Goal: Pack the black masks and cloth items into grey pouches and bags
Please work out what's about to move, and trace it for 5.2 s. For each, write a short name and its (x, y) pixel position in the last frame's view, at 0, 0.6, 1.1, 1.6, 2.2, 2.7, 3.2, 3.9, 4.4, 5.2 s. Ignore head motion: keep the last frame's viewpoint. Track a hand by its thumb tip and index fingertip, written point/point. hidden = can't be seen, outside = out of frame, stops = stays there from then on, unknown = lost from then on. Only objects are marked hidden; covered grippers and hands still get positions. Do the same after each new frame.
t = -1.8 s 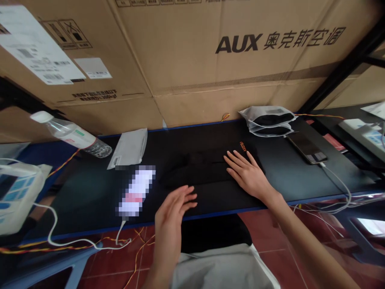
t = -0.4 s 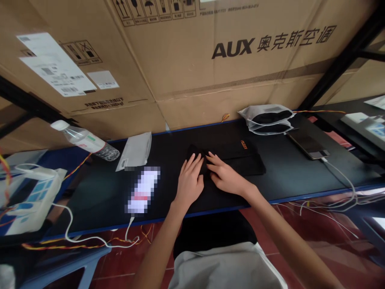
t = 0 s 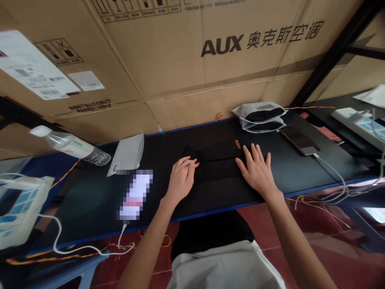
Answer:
black cloth item with orange logo: (218, 162) (211, 163) (205, 166) (203, 168) (202, 168) (207, 169) (219, 162) (229, 157) (222, 163) hidden
translucent grey pouch: (128, 154) (128, 154) (128, 154) (128, 154) (128, 154) (128, 154) (128, 154) (128, 154) (128, 154) (159, 143)
left hand: (195, 165)/(203, 165) (196, 167)/(190, 162) (187, 171)/(183, 159) (185, 170)/(180, 162) (184, 173)/(177, 164) (188, 171)/(180, 167) (202, 161)/(202, 148) (229, 171)/(232, 155) (163, 154)/(154, 141) (150, 157)/(154, 153)
right hand: (239, 160)/(245, 146) (239, 159)/(238, 153) (216, 170)/(214, 152) (217, 167)/(215, 160) (214, 168)/(212, 151) (190, 196)/(187, 172) (224, 168)/(225, 158) (234, 157)/(231, 140) (227, 157)/(232, 142) unknown

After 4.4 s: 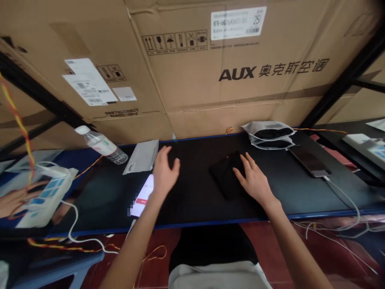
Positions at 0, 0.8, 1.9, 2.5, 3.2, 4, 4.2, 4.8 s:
black cloth item with orange logo: (230, 174) hidden (234, 196) (222, 175) (217, 181) (213, 179) (210, 183) (210, 183)
translucent grey pouch: (142, 157) (175, 149) (207, 162) (195, 156) (191, 161) (187, 159) (185, 160) (183, 160)
left hand: (177, 159)/(171, 147) (166, 160)/(169, 158) (199, 174)/(201, 175) (194, 172)/(195, 175) (195, 175)/(196, 178) (201, 156)/(202, 160) (200, 155)/(202, 157) (198, 156)/(201, 156)

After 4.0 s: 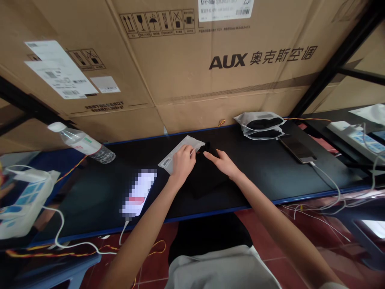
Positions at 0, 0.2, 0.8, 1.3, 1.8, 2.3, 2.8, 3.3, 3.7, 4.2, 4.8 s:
black cloth item with orange logo: (208, 172) (205, 175) (205, 176) (203, 174) (202, 175) (204, 161) (204, 153) (203, 153) (204, 152) stops
translucent grey pouch: (180, 153) (178, 154) (175, 155) (174, 154) (177, 153) (186, 138) (197, 132) (198, 135) stops
left hand: (194, 150)/(195, 153) (193, 148)/(195, 151) (191, 150)/(194, 149) (192, 151)/(194, 152) (195, 150)/(196, 153) (196, 152)/(200, 148) (194, 148)/(191, 145) (191, 145)/(189, 147) (187, 147)/(187, 148) (186, 150)/(185, 148) (184, 147)/(185, 149)
right hand: (205, 152)/(203, 155) (201, 157)/(200, 159) (197, 160)/(197, 156) (201, 149)/(198, 155) (198, 155)/(197, 157) (203, 145)/(206, 139) (213, 136)/(220, 138) (212, 136)/(216, 140) (213, 136)/(221, 141) stops

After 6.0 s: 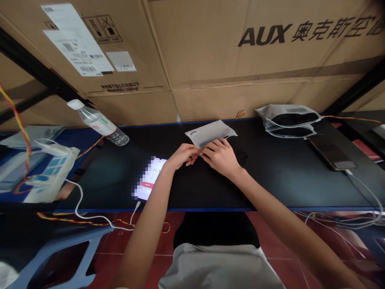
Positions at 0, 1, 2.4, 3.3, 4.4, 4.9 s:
black cloth item with orange logo: (221, 157) (220, 156) (223, 153) (217, 148) (218, 142) (221, 135)
translucent grey pouch: (210, 133) (209, 135) (210, 131) (196, 131) (204, 123) (219, 113)
left hand: (201, 152)/(199, 155) (203, 154)/(199, 156) (218, 146)/(219, 138) (212, 134)/(214, 136) (219, 133)/(220, 134) (208, 134)/(207, 126)
right hand: (202, 153)/(203, 153) (204, 153)/(205, 157) (227, 162)/(229, 139) (219, 153)/(217, 135) (218, 134)/(219, 140) (233, 124)/(236, 128)

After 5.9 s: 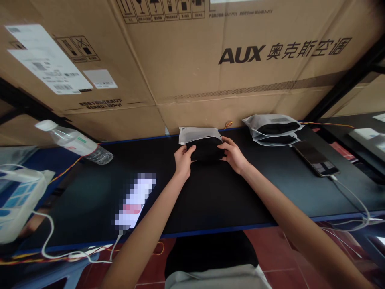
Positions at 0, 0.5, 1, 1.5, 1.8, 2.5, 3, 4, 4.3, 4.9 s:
translucent grey pouch: (200, 136) (200, 134) (202, 137) (198, 138) (202, 139) (202, 140) (210, 139) (207, 142) stops
left hand: (197, 145)/(194, 148) (197, 149)/(194, 146) (205, 152)/(204, 150) (200, 150)/(201, 149) (206, 152)/(206, 156) (206, 152)/(201, 149) (192, 147)/(193, 141) (194, 152)/(192, 148) (192, 149)/(188, 142) (197, 155)/(197, 145)
right hand: (218, 146)/(217, 138) (212, 155)/(210, 139) (212, 152)/(208, 139) (210, 156)/(204, 142) (215, 149)/(209, 137) (218, 150)/(208, 139) (215, 154)/(211, 143) (213, 153)/(211, 147) (218, 151)/(223, 137) (220, 144)/(227, 145)

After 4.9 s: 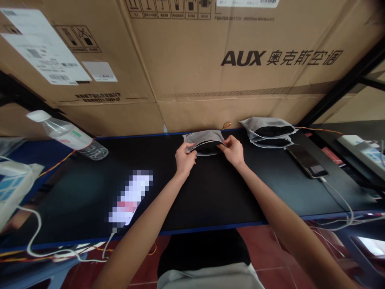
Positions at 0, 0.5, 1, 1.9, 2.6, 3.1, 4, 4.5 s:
left hand: (195, 153)/(196, 144) (198, 149)/(188, 139) (198, 153)/(195, 140) (196, 148)/(196, 143) (193, 145)/(189, 139) (192, 147)/(190, 144) (191, 144)/(189, 143) (191, 149)/(192, 144)
right hand: (218, 144)/(225, 145) (214, 153)/(215, 138) (215, 147)/(223, 142) unknown

